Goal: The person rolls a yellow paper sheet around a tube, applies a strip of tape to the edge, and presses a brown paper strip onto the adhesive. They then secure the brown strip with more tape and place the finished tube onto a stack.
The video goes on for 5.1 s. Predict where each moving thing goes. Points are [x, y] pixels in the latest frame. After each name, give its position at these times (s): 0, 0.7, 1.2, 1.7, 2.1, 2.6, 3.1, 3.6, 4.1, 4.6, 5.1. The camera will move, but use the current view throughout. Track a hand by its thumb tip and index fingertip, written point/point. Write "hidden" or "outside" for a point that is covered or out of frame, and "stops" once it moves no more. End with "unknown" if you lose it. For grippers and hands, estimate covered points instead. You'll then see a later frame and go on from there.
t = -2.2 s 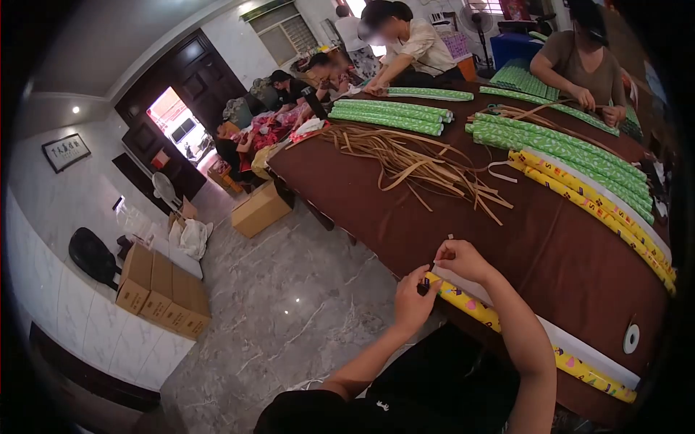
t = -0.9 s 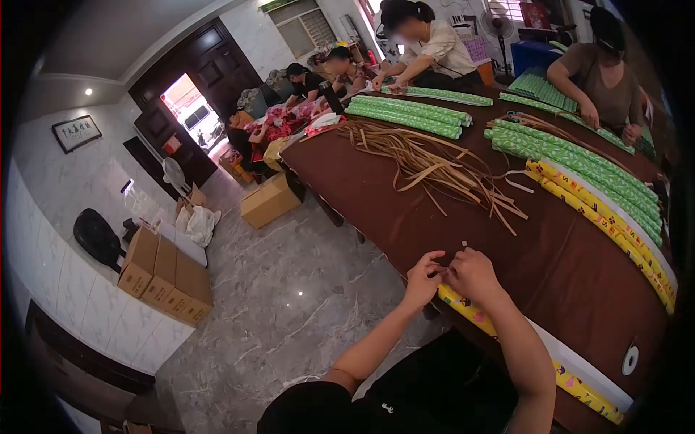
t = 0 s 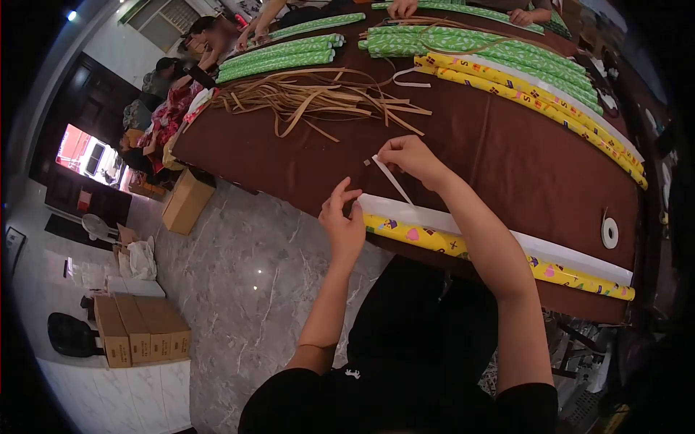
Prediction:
yellow patterned paper roll: [489, 254] [490, 254] [490, 255] [490, 255] [495, 255] [503, 257] [524, 260] [532, 259] [498, 252] [507, 258] [525, 264]
white tape backing strip: [393, 181] [383, 187] [382, 188] [382, 187] [390, 179] [409, 174] [432, 165] [448, 154] [594, 216] hidden [599, 420]
left hand: [355, 203]/[347, 179] [352, 196]/[347, 174] [352, 197]/[350, 177] [356, 196]/[352, 177] [356, 191]/[356, 173] [466, 253]/[468, 243] [465, 269]/[469, 243] [462, 267]/[467, 246] [471, 261]/[468, 241] stops
right hand: [379, 157]/[378, 163] [369, 176]/[372, 183] [364, 174]/[368, 185] [364, 175]/[368, 185] [372, 158]/[372, 168] [386, 139]/[384, 147] [411, 116]/[406, 123] [430, 105]/[427, 111] unknown

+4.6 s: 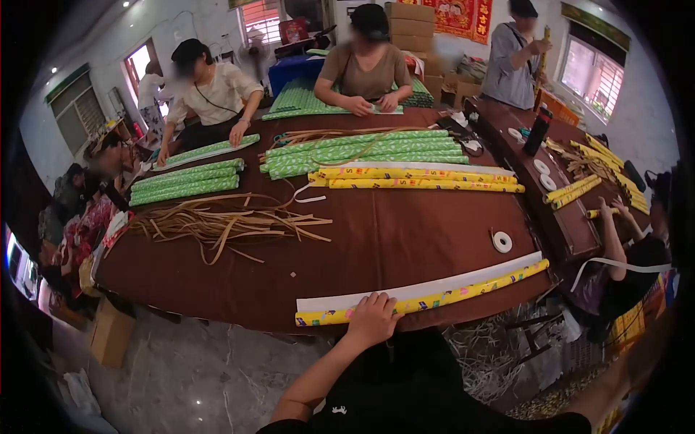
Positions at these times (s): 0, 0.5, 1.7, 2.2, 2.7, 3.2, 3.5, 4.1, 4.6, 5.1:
yellow patterned paper roll: [426, 301] [456, 298] [482, 285] [472, 288] [427, 299] [408, 302] [412, 303] [407, 304] [413, 304] [415, 305]
white tape backing strip: [619, 264] [580, 337] hidden hidden hidden hidden hidden hidden hidden hidden
brown paper strip: hidden hidden hidden hidden hidden hidden hidden [250, 223] [268, 206] [311, 195]

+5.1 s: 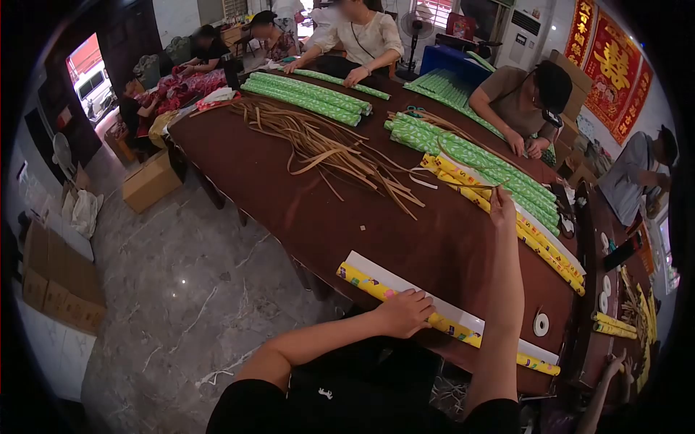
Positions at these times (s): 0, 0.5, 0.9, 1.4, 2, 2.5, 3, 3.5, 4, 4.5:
brown paper strip: [418, 174] [488, 181] [573, 272] [469, 309] [429, 303] [436, 313] [435, 317] [434, 316] [430, 311] [434, 306]
left hand: [426, 327]/[430, 311] [428, 326]/[431, 311] [427, 326]/[433, 308] [426, 326]/[433, 308] [427, 328]/[431, 306] [424, 328]/[428, 311] [405, 256]/[411, 243] [382, 250]/[383, 246] [348, 257]/[347, 253] [346, 253]/[344, 250]
right hand: [500, 186]/[500, 187] [584, 179]/[581, 173] unknown

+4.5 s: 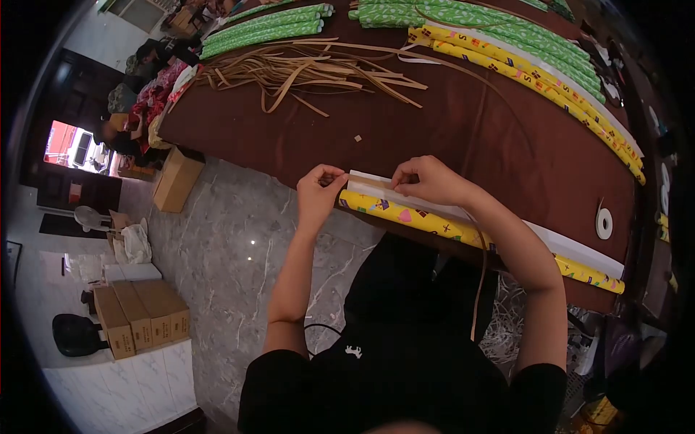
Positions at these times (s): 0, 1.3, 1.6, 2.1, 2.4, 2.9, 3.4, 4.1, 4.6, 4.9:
yellow patterned paper roll: [472, 233] [472, 233] [472, 233] [472, 233] [475, 234] [474, 234] [480, 235] [499, 241] stops
brown paper strip: [468, 216] [468, 222] [468, 223] [469, 223] [468, 222] [472, 221] [478, 213] [506, 222] stops
left hand: [345, 176]/[342, 174] [345, 175]/[343, 173] [347, 175]/[343, 173] [344, 172]/[338, 165] [398, 205]/[395, 194] [397, 203]/[393, 191] [399, 205]/[395, 191] [401, 206]/[401, 193] [401, 206]/[400, 193] [414, 215]/[408, 195]
right hand: [402, 191]/[395, 187] [401, 189]/[397, 187] [401, 189]/[396, 187] [400, 190]/[397, 188] [399, 190]/[398, 187] [400, 196]/[402, 187] [448, 208]/[448, 201] [516, 227]/[529, 217] [516, 224]/[529, 214] [515, 225]/[529, 210]

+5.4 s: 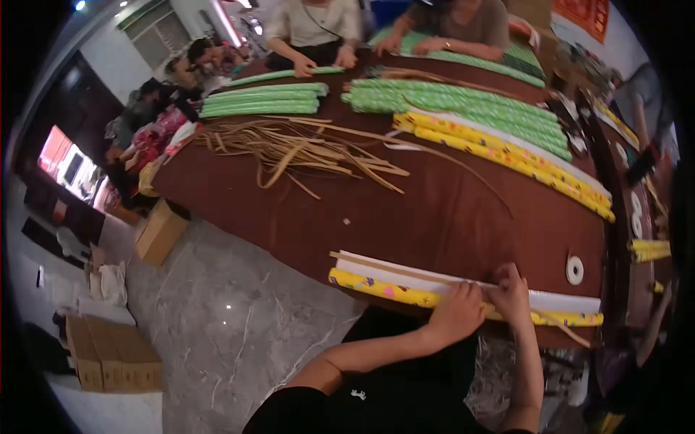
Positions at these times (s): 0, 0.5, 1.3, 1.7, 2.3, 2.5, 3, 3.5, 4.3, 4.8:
yellow patterned paper roll: [469, 303] [476, 303] [464, 300] [454, 301] [477, 305] stops
brown paper strip: [465, 283] [475, 285] [457, 284] [452, 286] [483, 291] [484, 292] [485, 290] [484, 290] [479, 287] [478, 288]
left hand: [482, 307]/[475, 293] [483, 313]/[478, 296] [455, 316]/[457, 298] [437, 313]/[441, 291] stops
right hand: [485, 292]/[499, 273] [487, 292]/[500, 275] [468, 287]/[481, 272] [449, 282]/[465, 268] [546, 308]/[548, 307] [579, 306]/[579, 307] [575, 303]/[577, 305] [573, 303]/[576, 303] [581, 301]/[586, 297] [584, 303]/[587, 297]

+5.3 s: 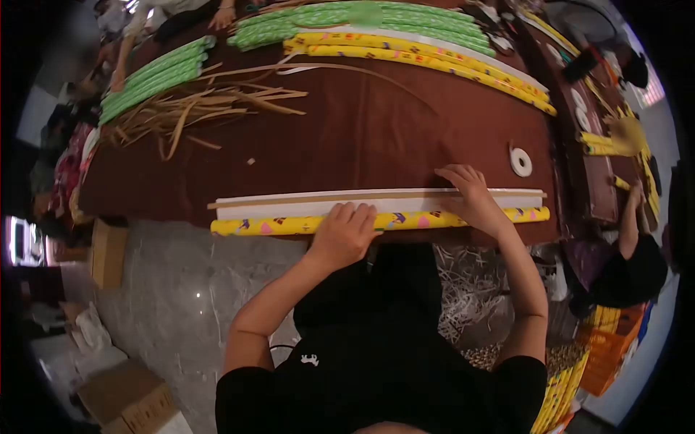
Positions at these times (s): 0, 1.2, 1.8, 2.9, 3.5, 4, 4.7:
yellow patterned paper roll: [386, 218] [384, 214] [387, 215] [384, 214] [390, 217] [436, 218] [440, 219]
left hand: [374, 233]/[372, 208] [373, 234]/[372, 216] [377, 233]/[372, 213] [372, 229]/[374, 213] [375, 232]/[389, 214] [370, 228]/[400, 204] [369, 227]/[394, 207]
right hand: [443, 200]/[440, 171] [429, 201]/[433, 197] [436, 202]/[428, 187] [424, 206]/[420, 194] [436, 216]/[423, 209] [428, 236]/[424, 218] [518, 227]/[526, 222]

